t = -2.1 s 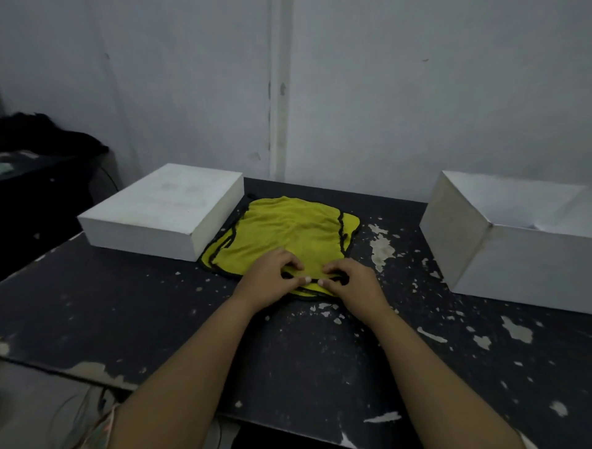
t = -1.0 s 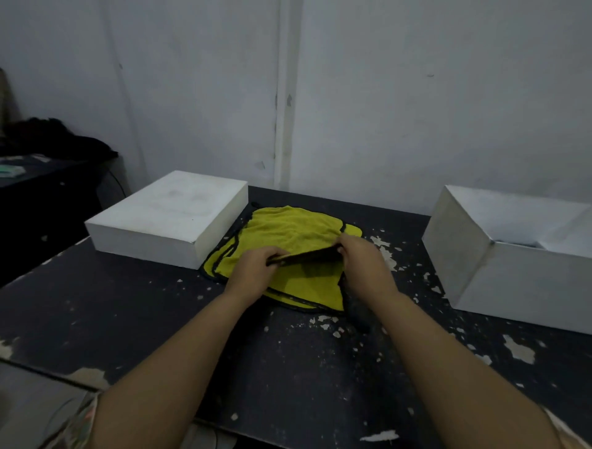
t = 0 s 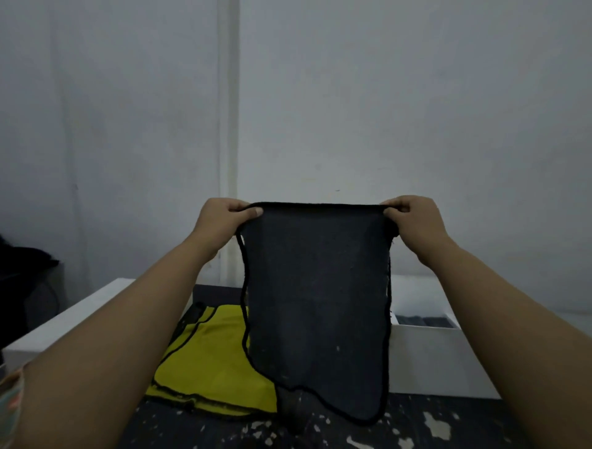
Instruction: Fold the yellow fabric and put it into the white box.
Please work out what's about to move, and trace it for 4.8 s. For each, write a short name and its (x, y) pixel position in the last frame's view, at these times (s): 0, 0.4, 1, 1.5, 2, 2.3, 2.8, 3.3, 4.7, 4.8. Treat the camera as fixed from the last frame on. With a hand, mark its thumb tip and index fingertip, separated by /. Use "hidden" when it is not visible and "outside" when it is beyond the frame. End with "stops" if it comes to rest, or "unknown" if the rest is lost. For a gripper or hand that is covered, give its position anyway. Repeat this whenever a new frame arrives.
yellow and grey cloth with black trim: (317, 301) (332, 274) outside outside outside outside outside outside outside outside
left hand: (262, 208)/(262, 210) (269, 198)/(274, 195) (247, 405)/(257, 400) (261, 402)/(264, 410) (274, 404)/(273, 390) (300, 395)/(318, 378) (389, 425)/(418, 433) (387, 428)/(406, 425) (261, 412)/(257, 403) (260, 411)/(262, 388)
right hand: (390, 210)/(376, 208) (415, 206)/(408, 202) (452, 428)/(440, 415) (412, 426)/(404, 426) (394, 417)/(389, 419) (394, 418)/(405, 408) outside outside outside (277, 439)/(269, 432)

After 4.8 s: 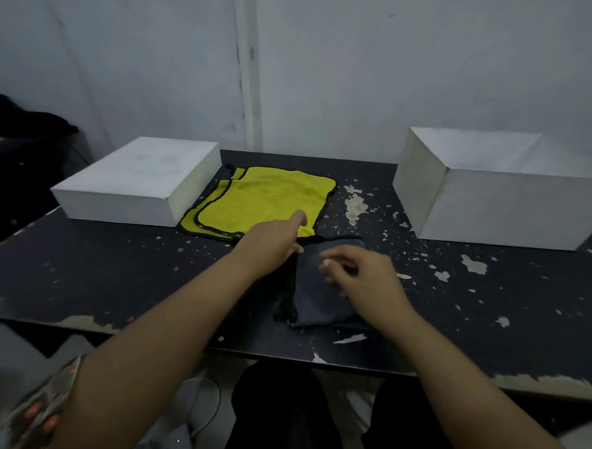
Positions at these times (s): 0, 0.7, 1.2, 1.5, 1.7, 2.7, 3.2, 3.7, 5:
yellow and grey cloth with black trim: (319, 287) (333, 284) (334, 240) (336, 251) (337, 253) (337, 256) (339, 255) (358, 211) (509, 116)
left hand: (303, 246)/(303, 227) (306, 248)/(305, 237) (306, 213)/(308, 203) (291, 248)/(305, 240) (292, 261)/(308, 258) (335, 274)/(327, 226) (328, 253)/(316, 239) (323, 202)/(324, 193) (469, 114)/(460, 111)
right hand: (325, 259)/(317, 255) (351, 245)/(352, 239) (371, 208)/(357, 202) (363, 254)/(356, 245) (363, 271)/(359, 265) (341, 269)/(342, 229) (350, 243)/(354, 240) (387, 194)/(388, 188) (537, 113)/(544, 111)

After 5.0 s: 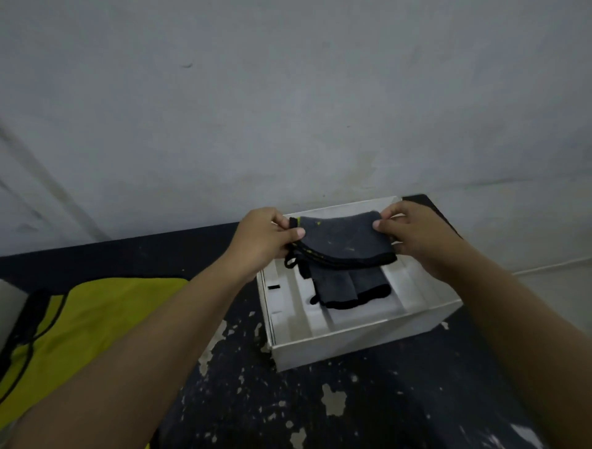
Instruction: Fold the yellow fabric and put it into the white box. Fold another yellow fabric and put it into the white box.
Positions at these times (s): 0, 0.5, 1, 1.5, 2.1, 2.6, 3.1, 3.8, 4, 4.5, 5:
yellow and grey cloth with black trim: (340, 241) (363, 276) (369, 311) (366, 311) (366, 311) hidden hidden hidden hidden hidden hidden
yellow and grey cloth with black trim: (97, 324) (97, 324) (97, 324) (97, 324) (97, 324) (97, 324) (97, 324) (105, 351) (102, 351) (100, 330) (91, 272)
left hand: (302, 230)/(290, 230) (330, 267)/(320, 266) (343, 305)/(332, 303) (327, 298)/(327, 292) (315, 265)/(322, 252) (238, 267)/(246, 247) (131, 422)/(146, 398) outside/(109, 443) (94, 448)/(98, 440) outside outside
right hand: (372, 223)/(378, 222) (389, 262)/(389, 258) (387, 297)/(390, 294) (388, 286)/(386, 287) (351, 264)/(345, 254) (266, 250)/(263, 235) (157, 398)/(145, 387) outside/(119, 436) outside/(117, 436) (101, 354)/(87, 354) (109, 219)/(99, 204)

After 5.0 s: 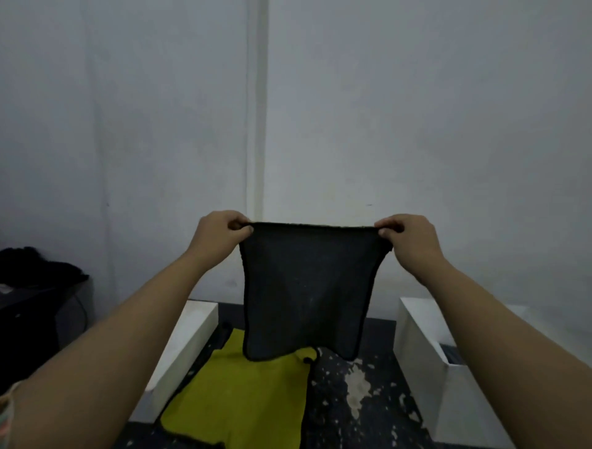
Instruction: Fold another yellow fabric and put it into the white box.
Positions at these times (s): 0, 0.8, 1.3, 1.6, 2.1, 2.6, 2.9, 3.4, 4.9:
yellow and grey cloth with black trim: (310, 287) (370, 291) outside outside outside outside outside outside outside
left hand: (250, 226)/(253, 225) (302, 219)/(308, 220) outside outside (294, 425)/(293, 421) (293, 422)/(289, 417) (374, 447)/(388, 437) outside (298, 427)/(294, 427)
right hand: (383, 229)/(376, 225) (472, 226)/(459, 222) outside outside (433, 438)/(430, 439) (434, 447)/(435, 441) outside outside outside

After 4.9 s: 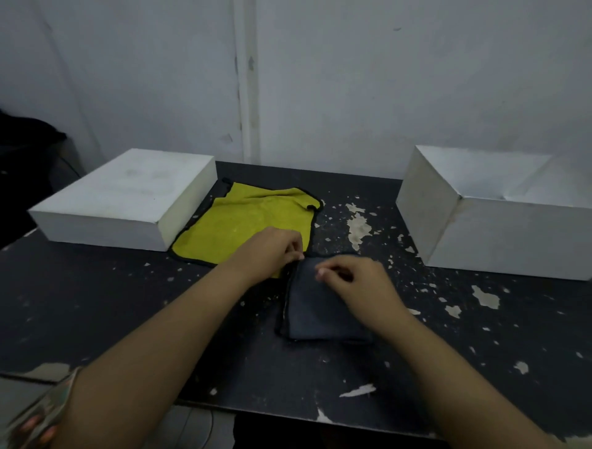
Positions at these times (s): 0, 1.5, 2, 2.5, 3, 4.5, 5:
yellow and grey cloth with black trim: (322, 301) (352, 261) (360, 265) (346, 265) (358, 256) (488, 136) (459, 173)
left hand: (303, 255)/(299, 255) (332, 272)/(330, 265) (355, 260)/(346, 252) (353, 275)/(334, 239) (357, 249)/(348, 243) (465, 133)/(460, 118) (447, 161)/(449, 145)
right hand: (320, 269)/(312, 269) (388, 259)/(374, 262) (372, 261)/(365, 251) (354, 264)/(352, 238) (374, 240)/(374, 235) (483, 117)/(468, 114) (455, 170)/(440, 155)

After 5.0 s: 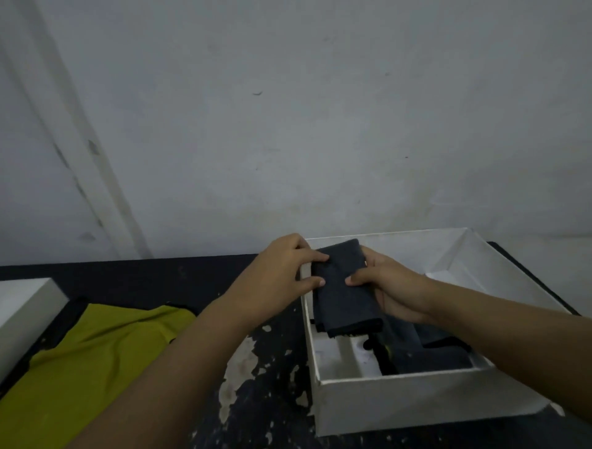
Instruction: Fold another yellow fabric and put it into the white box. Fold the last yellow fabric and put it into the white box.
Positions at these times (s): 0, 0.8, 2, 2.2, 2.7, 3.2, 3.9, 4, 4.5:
yellow and grey cloth with black trim: (345, 290) (335, 310) (337, 318) (338, 317) (337, 343) (337, 343) hidden hidden hidden
yellow and grey cloth with black trim: (79, 370) (79, 370) (79, 370) (79, 370) (79, 370) (79, 370) (112, 374) (112, 375) (111, 370)
left hand: (326, 277)/(331, 248) (322, 274)/(333, 257) (322, 276)/(329, 259) (323, 274)/(328, 258) (281, 273)/(287, 245) (91, 425)/(105, 407) outside outside outside
right hand: (342, 281)/(327, 255) (324, 308)/(325, 280) (322, 325)/(302, 282) (328, 294)/(315, 276) (308, 248)/(296, 239) (121, 388)/(116, 379) outside outside outside

